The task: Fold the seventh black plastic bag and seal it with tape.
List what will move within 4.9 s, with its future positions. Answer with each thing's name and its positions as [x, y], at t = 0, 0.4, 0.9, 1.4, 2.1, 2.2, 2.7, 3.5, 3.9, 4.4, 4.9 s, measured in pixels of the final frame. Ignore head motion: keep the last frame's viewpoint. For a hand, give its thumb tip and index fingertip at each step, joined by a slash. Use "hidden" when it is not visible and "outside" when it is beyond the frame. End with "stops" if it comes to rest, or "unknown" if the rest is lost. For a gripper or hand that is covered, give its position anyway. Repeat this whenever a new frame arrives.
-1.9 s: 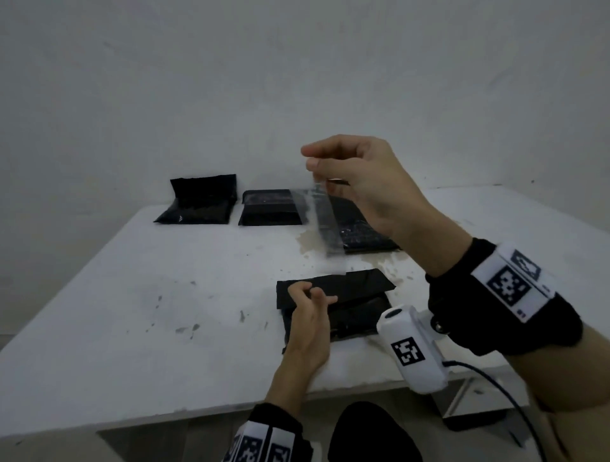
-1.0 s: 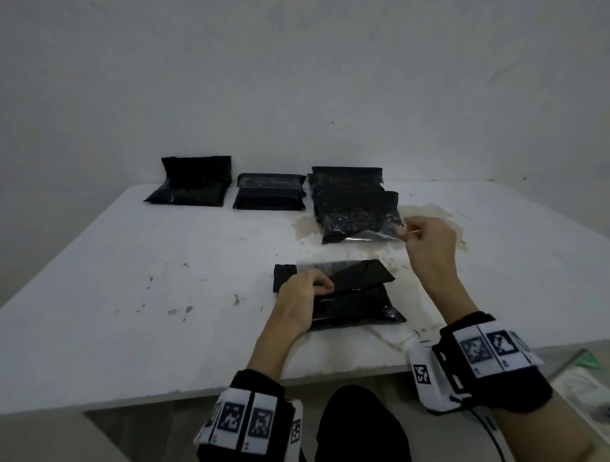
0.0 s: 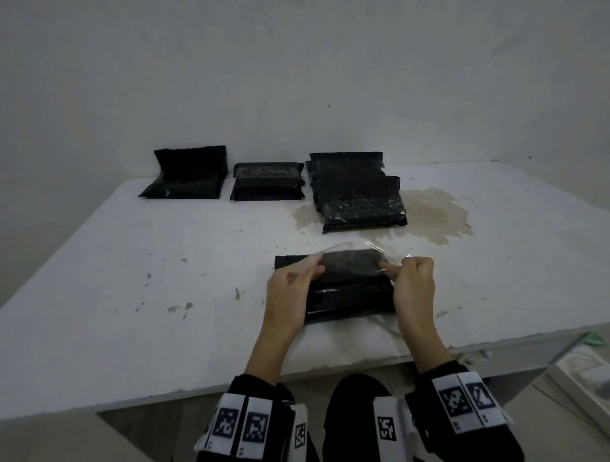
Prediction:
clear tape strip: [348, 257] [334, 266] [331, 275] [332, 280] [334, 283] [334, 282] [331, 282] [330, 283] [335, 278] [337, 280] [331, 279]
left hand: [317, 253]/[333, 256] [291, 266]/[303, 267] [285, 277]/[287, 278] [287, 285]/[283, 282] [288, 287]/[284, 285] [288, 287]/[282, 286] [280, 284]/[284, 293] [271, 297]/[274, 285] [334, 273]/[292, 305] [284, 286]/[277, 290] [325, 290]/[312, 264]
right hand: [411, 256]/[402, 259] [400, 259]/[395, 265] [387, 260]/[387, 270] [385, 262]/[385, 271] [389, 268]/[395, 252] [388, 270]/[386, 260] [386, 264]/[379, 275] [380, 267]/[379, 278] [340, 272]/[383, 274] [392, 270]/[396, 275] [332, 289]/[322, 267]

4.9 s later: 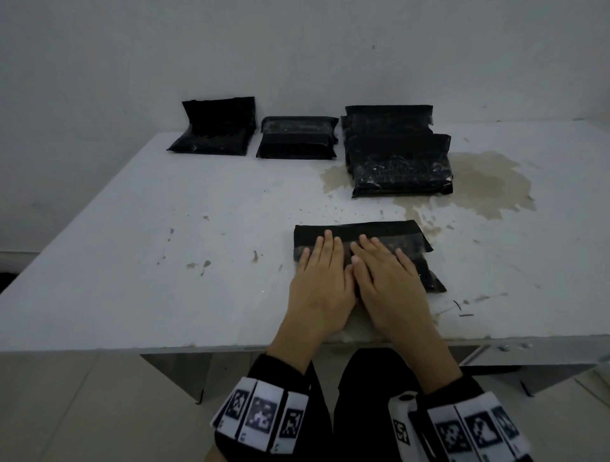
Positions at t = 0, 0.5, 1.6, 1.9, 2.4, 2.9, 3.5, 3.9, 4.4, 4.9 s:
clear tape strip: [355, 250] [359, 250] [357, 248] [359, 249] [362, 250] [356, 250] [361, 252] [359, 242] [317, 201] [285, 142]
black plastic bag: [362, 257] [360, 258] [355, 260] [357, 260] [358, 259] [356, 259] [361, 257] [361, 243] [316, 207] [283, 149]
left hand: [347, 260]/[336, 231] [350, 259]/[337, 230] [361, 247]/[295, 240] [346, 234]/[318, 252] [355, 235]/[316, 250] [364, 262]/[293, 240] [357, 238]/[308, 247] [291, 212]/[306, 251] [244, 155]/[272, 192] [245, 147]/[249, 151]
right hand: [355, 260]/[346, 235] [419, 225]/[418, 210] [414, 244]/[407, 244] [374, 228]/[410, 254] [395, 227]/[412, 249] [373, 249]/[416, 261] [398, 232]/[418, 256] [434, 210]/[412, 233] [398, 156]/[355, 185] [318, 139]/[318, 151]

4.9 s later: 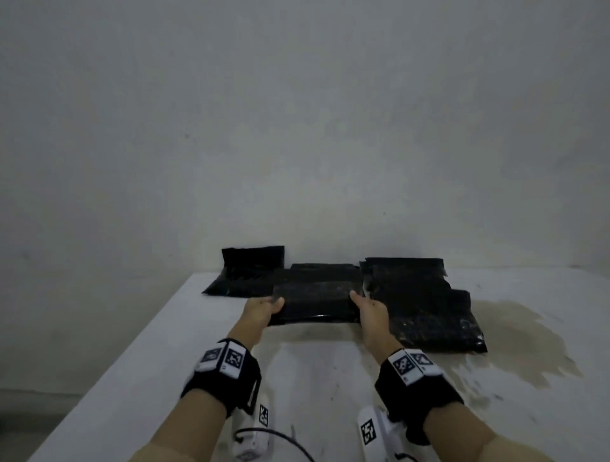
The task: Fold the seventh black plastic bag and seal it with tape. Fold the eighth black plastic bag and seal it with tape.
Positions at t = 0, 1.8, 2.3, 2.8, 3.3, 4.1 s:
clear tape strip: [317, 294] [326, 284] [326, 284] [326, 284] hidden hidden
black plastic bag: [248, 272] [248, 268] [253, 272] [224, 284] [268, 271] [379, 395]
left hand: [283, 301]/[285, 303] [223, 268]/[215, 253] [222, 281]/[211, 282] [198, 313]/[193, 314] [233, 297]/[236, 294] [336, 395]/[330, 406]
right hand: [349, 294]/[349, 304] [241, 273]/[258, 257] unknown

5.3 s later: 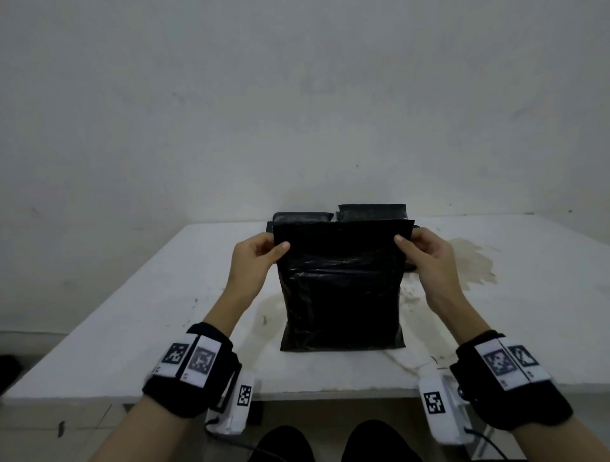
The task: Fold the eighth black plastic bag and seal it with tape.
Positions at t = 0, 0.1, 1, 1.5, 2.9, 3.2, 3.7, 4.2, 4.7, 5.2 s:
black plastic bag: [342, 286] [343, 285] [342, 285] [341, 285] [335, 288] [335, 287] [340, 280] [343, 278] [344, 285] [349, 298]
left hand: [285, 243]/[288, 246] [285, 242]/[289, 238] [284, 232]/[281, 223] [287, 231]/[288, 219] [289, 223]/[296, 232] [295, 230]/[294, 230] [288, 249]/[271, 231] [288, 246]/[288, 232] [290, 245]/[285, 251] [306, 260]/[291, 258]
right hand: [397, 236]/[394, 239] [396, 234]/[394, 235] [394, 230]/[395, 219] [398, 210]/[389, 224] [382, 226]/[378, 227] [387, 229]/[391, 225] [388, 234]/[385, 207] [392, 242]/[403, 226] [402, 245]/[402, 247] [406, 247]/[406, 248]

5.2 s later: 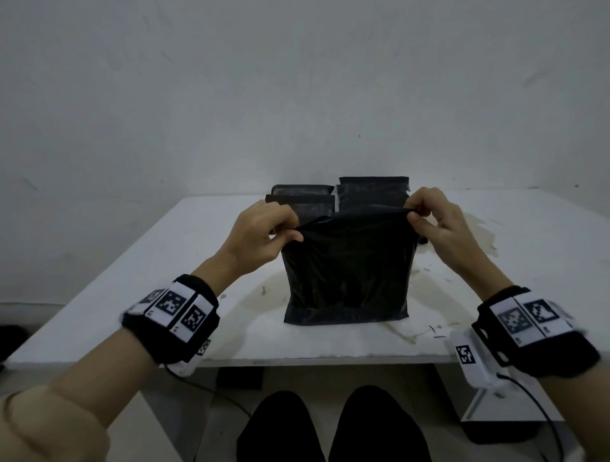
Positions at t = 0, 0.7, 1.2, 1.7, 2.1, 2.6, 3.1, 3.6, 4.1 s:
black plastic bag: [349, 268] [353, 273] [352, 274] [354, 274] [355, 271] [349, 263] [338, 263] [320, 250] [336, 260]
left hand: [306, 229]/[290, 227] [311, 244]/[292, 231] [314, 249]/[310, 235] [315, 229]/[289, 230] [310, 219]/[292, 217] [301, 211]/[296, 215] [292, 215]/[294, 214] [280, 197]/[279, 194] [282, 228]/[281, 218]
right hand: [409, 216]/[409, 218] [397, 221]/[422, 225] [405, 218]/[417, 227] [407, 215]/[426, 232] [411, 212]/[429, 209] [410, 197]/[408, 201] [350, 218]/[354, 208] [349, 202]/[364, 203] [359, 210]/[367, 208]

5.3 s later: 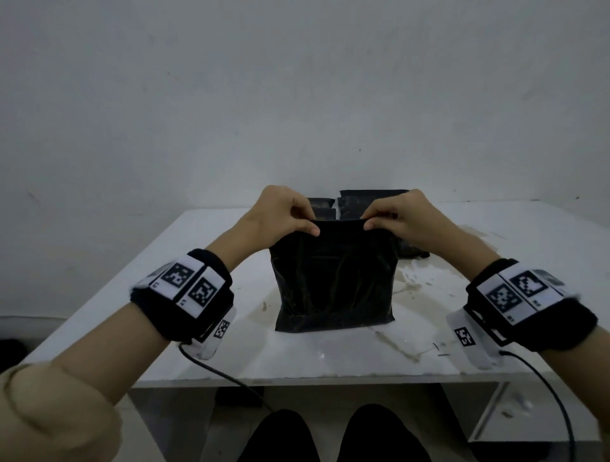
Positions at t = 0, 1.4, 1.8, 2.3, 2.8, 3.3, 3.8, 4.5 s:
black plastic bag: [335, 275] [331, 301] [329, 308] [333, 306] [339, 339] [336, 343] stops
left hand: [321, 232]/[316, 221] [285, 237]/[294, 232] [300, 257]/[299, 251] [296, 264]/[296, 269] [300, 310]/[297, 302] [285, 311]/[290, 301] [287, 316]/[281, 304] [279, 324]/[287, 293]
right hand: [363, 224]/[362, 223] [374, 231]/[375, 238] [368, 254]/[371, 261] [369, 264]/[371, 267] [367, 302]/[377, 308] [393, 316]/[373, 308] [375, 303]/[374, 314] [381, 315]/[368, 300]

